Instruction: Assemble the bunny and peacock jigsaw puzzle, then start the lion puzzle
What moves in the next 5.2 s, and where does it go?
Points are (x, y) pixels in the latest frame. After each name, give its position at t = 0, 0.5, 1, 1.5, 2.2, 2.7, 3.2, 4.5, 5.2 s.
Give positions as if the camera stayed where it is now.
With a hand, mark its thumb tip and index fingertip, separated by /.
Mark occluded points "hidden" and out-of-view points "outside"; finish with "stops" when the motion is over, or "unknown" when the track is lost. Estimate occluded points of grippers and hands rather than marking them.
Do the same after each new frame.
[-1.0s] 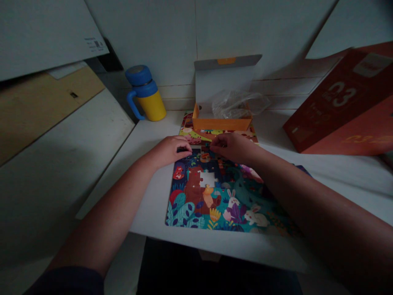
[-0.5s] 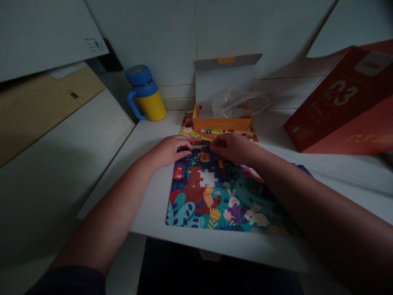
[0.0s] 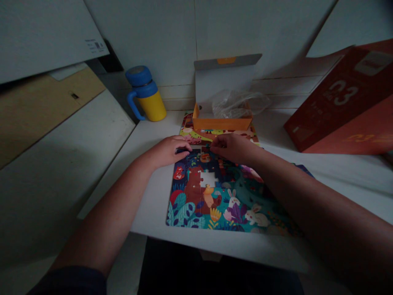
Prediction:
dark blue and brown puzzle piece: (207, 156) (207, 161) (206, 174) stops
orange owl puzzle piece: (302, 168) (302, 168) (302, 168) (302, 168) (302, 168) (298, 168) (295, 168) (206, 156) (205, 157)
right hand: (212, 149)/(213, 151) (214, 160)/(214, 160) (215, 176)/(214, 175) (212, 177)/(215, 175) (222, 174)/(219, 170) unknown

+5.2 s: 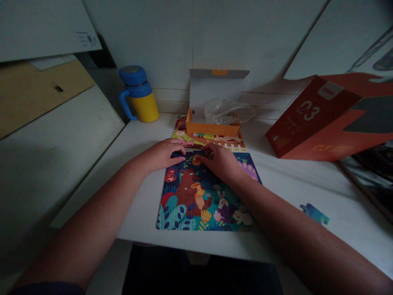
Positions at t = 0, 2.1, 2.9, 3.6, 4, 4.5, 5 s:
blue and teal puzzle piece: (314, 213) (317, 214) (231, 152) (211, 155) (210, 155) stops
left hand: (184, 158)/(184, 158) (187, 161)/(192, 158) stops
right hand: (198, 158)/(203, 154) (301, 214)/(308, 208) (231, 159)/(231, 150) (213, 153)/(213, 151) (212, 155)/(212, 152) (212, 157)/(211, 152) (211, 159)/(210, 152)

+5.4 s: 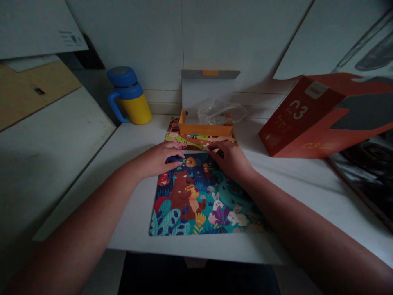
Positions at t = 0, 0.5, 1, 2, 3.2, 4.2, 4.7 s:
left hand: (181, 163)/(184, 160) (180, 163)/(184, 160) (181, 163)/(184, 160) (184, 162)/(187, 159) (198, 177)/(205, 163) (189, 177)/(189, 175) (193, 253)/(203, 225)
right hand: (210, 153)/(208, 150) (209, 159)/(208, 157) (207, 161)/(206, 155) (213, 157)/(211, 154) (211, 151)/(212, 150) (233, 153)/(237, 152) (227, 157)/(233, 158)

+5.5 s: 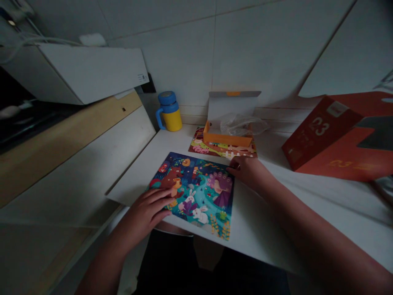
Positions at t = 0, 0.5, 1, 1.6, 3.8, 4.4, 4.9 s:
bunny and peacock jigsaw puzzle: (196, 189) (171, 176) (166, 171) (164, 158) (158, 153) stops
stack of lion puzzle pieces: hidden hidden hidden hidden hidden outside (391, 106)
left hand: (168, 211)/(175, 200) (143, 180)/(144, 180) (141, 165)/(144, 163) (155, 149)/(155, 148) (190, 156)/(186, 160) stops
right hand: (230, 169)/(232, 169) (214, 184)/(213, 181) (203, 193)/(199, 192) (170, 193)/(169, 193) unknown

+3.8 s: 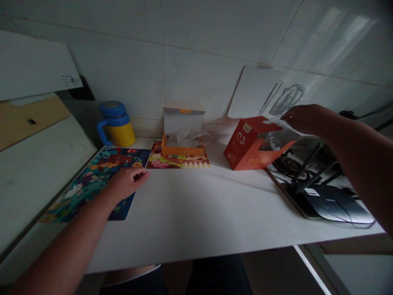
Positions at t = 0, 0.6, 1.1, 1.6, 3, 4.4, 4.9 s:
clear plastic bag: hidden (291, 112) (275, 112) (250, 113) (181, 192) (191, 193) (190, 196)
stack of lion puzzle pieces: hidden (277, 125) (266, 130) (246, 139) (171, 189) (177, 191) (176, 187)
left hand: (149, 175)/(145, 180) (149, 175)/(146, 181) (150, 176)/(146, 180) (151, 176)/(148, 181) (158, 182)/(158, 185) (166, 202)/(168, 188) (165, 203)/(170, 182)

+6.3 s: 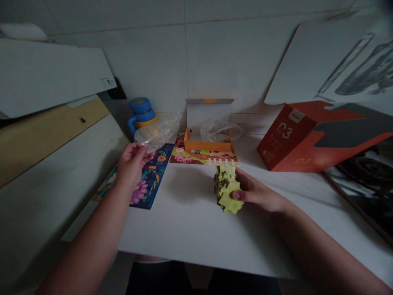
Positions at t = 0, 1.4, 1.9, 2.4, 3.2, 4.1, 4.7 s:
clear plastic bag: (158, 131) (166, 136) stops
stack of lion puzzle pieces: (227, 188) (212, 182) (214, 183) (214, 184) (214, 185) (212, 182) (215, 180)
left hand: (148, 147)/(144, 146) (221, 203)/(211, 164) (220, 201)/(213, 167) (217, 202)/(211, 167) (218, 199)/(213, 169) (216, 191)/(213, 171) (211, 182)/(205, 171)
right hand: (233, 196)/(222, 177) (213, 197)/(205, 179) (223, 201)/(218, 182) (222, 203)/(219, 170) (218, 200)/(216, 173) (220, 192)/(219, 174) (225, 182)/(227, 165)

